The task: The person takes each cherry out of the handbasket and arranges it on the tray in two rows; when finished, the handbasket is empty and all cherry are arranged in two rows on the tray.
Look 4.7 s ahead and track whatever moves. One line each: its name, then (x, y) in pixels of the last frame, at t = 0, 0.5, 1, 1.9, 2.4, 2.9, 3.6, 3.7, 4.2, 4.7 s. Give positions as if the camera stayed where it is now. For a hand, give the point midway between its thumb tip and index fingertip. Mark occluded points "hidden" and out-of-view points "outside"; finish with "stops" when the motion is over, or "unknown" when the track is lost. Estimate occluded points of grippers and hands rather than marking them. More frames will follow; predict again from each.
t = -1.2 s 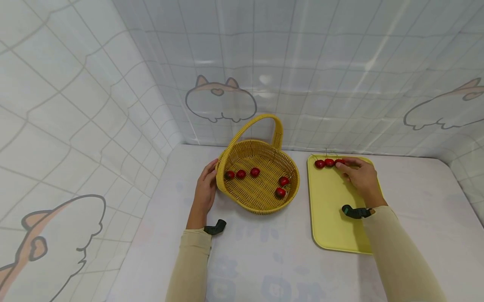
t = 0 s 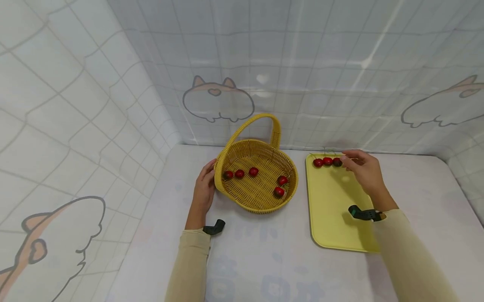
red cherry: (278, 192) (278, 192) (278, 192) (278, 192) (278, 192) (278, 195) (276, 196) (275, 196) (265, 190) (266, 183)
right hand: (338, 156) (312, 151) (279, 165) (261, 187) (264, 193) (264, 196) (262, 198) (262, 197) (256, 191) (257, 185)

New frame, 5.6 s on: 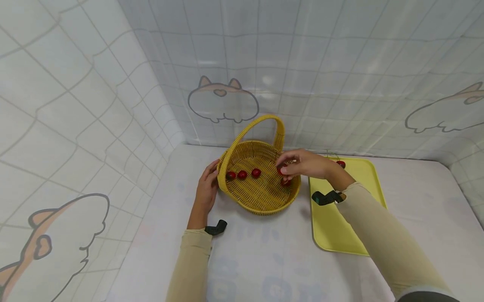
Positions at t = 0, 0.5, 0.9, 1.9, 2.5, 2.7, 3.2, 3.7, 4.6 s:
red cherry: (282, 169) (298, 160) (312, 158) (346, 162) (357, 164) (356, 164) (353, 164) stops
right hand: (273, 170) (290, 160) (305, 159) (343, 162) (351, 162) (351, 162) (349, 162) stops

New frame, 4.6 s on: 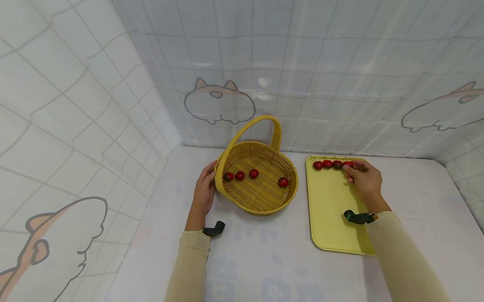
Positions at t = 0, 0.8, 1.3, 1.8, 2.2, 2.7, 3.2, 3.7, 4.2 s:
right hand: (343, 164) (348, 162) (331, 155) (302, 159) (280, 168) (270, 178) (267, 183) (264, 188) (264, 191)

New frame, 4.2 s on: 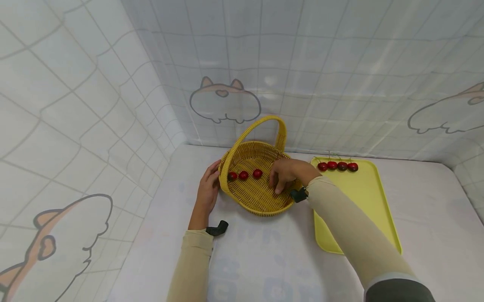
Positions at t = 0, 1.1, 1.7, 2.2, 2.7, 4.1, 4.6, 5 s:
red cherry: hidden hidden (283, 171) (293, 167) (307, 165) (323, 177) stops
right hand: (268, 191) (265, 184) (270, 169) (285, 166) (300, 165) (318, 177) stops

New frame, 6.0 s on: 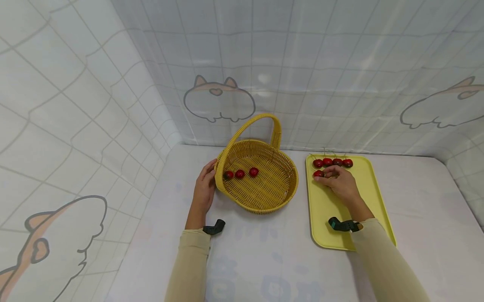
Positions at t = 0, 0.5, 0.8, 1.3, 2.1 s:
right hand: (315, 177) (315, 176) (317, 174) (313, 167) (269, 157)

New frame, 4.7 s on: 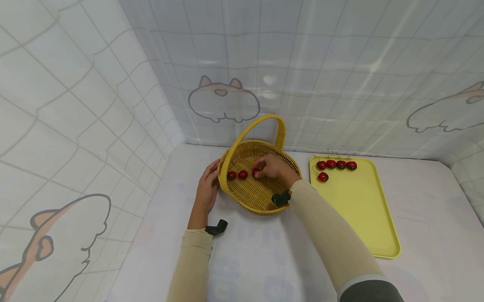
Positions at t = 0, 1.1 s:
red cherry: (257, 173) (265, 158)
right hand: (247, 173) (256, 158)

